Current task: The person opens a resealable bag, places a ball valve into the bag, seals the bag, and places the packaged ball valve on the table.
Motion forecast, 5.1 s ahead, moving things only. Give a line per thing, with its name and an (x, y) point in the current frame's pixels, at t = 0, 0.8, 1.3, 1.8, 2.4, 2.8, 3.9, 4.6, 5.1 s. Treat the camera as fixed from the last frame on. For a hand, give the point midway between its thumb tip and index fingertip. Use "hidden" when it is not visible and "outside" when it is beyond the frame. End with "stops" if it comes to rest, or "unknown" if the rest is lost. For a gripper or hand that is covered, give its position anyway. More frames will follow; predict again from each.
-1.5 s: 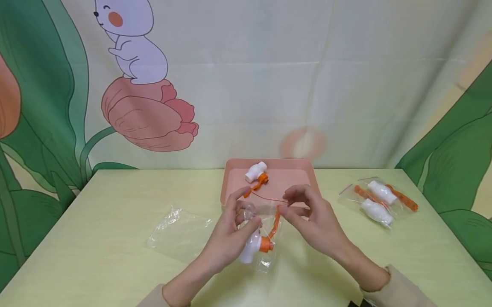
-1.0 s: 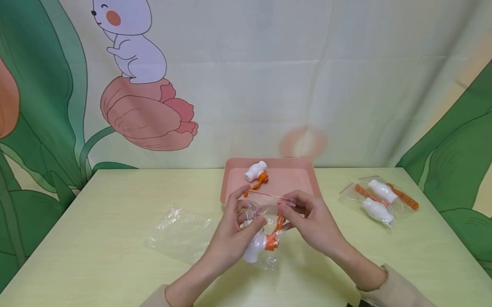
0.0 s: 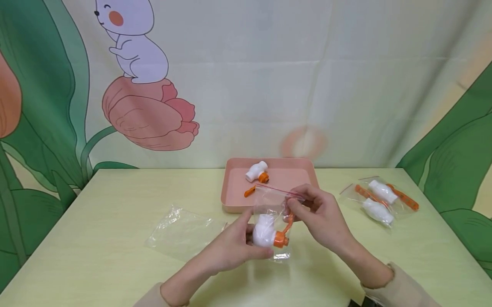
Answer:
left hand: (264, 222) (265, 219) (252, 191) (254, 191) (255, 189) (253, 189) (257, 192) (264, 196) (265, 197)

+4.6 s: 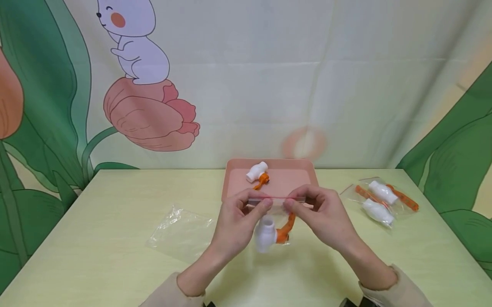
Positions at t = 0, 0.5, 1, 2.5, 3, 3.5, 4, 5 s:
clear zip bag containing a ball valve: (274, 225) (275, 228) (278, 225) (274, 228) (274, 230) (270, 219) (272, 206) (283, 206)
left hand: (264, 196) (266, 197) (261, 196) (261, 202) (259, 204) (245, 195) (240, 192) (255, 200)
right hand: (276, 197) (272, 200) (276, 197) (283, 207) (286, 207) (284, 203) (267, 207) (278, 206)

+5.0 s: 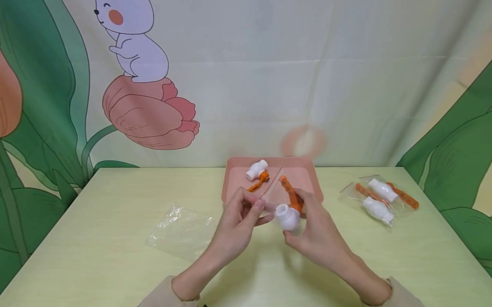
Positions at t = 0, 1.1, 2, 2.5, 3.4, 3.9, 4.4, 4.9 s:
clear zip bag containing a ball valve: (283, 205) (321, 207) (355, 220) (366, 228) (367, 225) (365, 217) (365, 213) (364, 212)
clear zip bag containing a ball valve: (373, 205) (373, 205) (373, 205) (373, 205) (368, 199) (368, 195) stops
left hand: (255, 198) (260, 210) (256, 217) (256, 220) (250, 222) (242, 222) (226, 218) (212, 226)
right hand: (278, 204) (313, 207) (347, 222) (357, 226) (360, 223) (352, 209) stops

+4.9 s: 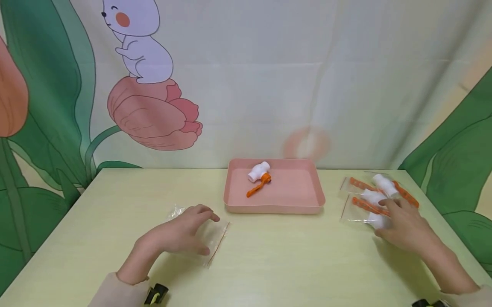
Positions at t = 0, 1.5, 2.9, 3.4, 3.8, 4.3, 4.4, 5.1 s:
clear resealable bag with red strip: (192, 233) (200, 237) (239, 239) (257, 243) (262, 246) (268, 250) (268, 250) (264, 245)
left hand: (214, 227) (215, 230) (248, 229) (261, 236) (267, 237) (267, 237) (265, 237) (262, 233)
right hand: (357, 211) (328, 221) (287, 232) (270, 229) (272, 229) (275, 226) (275, 226) (277, 230)

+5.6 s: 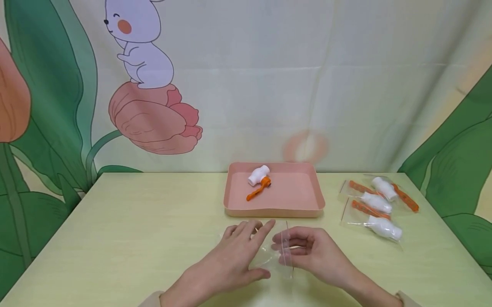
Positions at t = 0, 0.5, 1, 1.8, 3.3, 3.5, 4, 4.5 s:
left hand: (264, 236) (260, 235) (259, 236) (255, 232) (251, 235) stops
right hand: (268, 238) (268, 237) (268, 236) (271, 234) (252, 189) (252, 188) (257, 189) (261, 195)

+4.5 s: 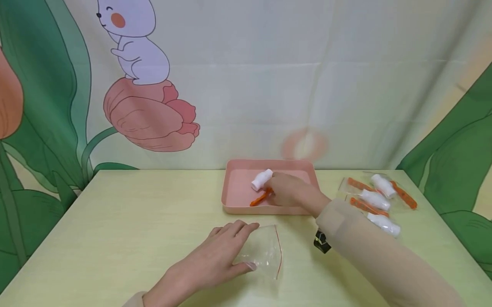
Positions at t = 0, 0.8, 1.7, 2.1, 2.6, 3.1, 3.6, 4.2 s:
clear resealable bag with red strip: (258, 250) (257, 252) (257, 253) (257, 252) (256, 250) (253, 248) (247, 238) (240, 229)
white ball valve with orange handle: (263, 184) (265, 188) (266, 191) (265, 189) (268, 184) (274, 183) (284, 183) (291, 196)
left hand: (250, 235) (249, 236) (249, 237) (249, 236) (249, 235) (246, 233) (241, 225) (235, 217)
right hand: (259, 193) (262, 181) (266, 183) (266, 181) (268, 175) (275, 174) (285, 175) (291, 185)

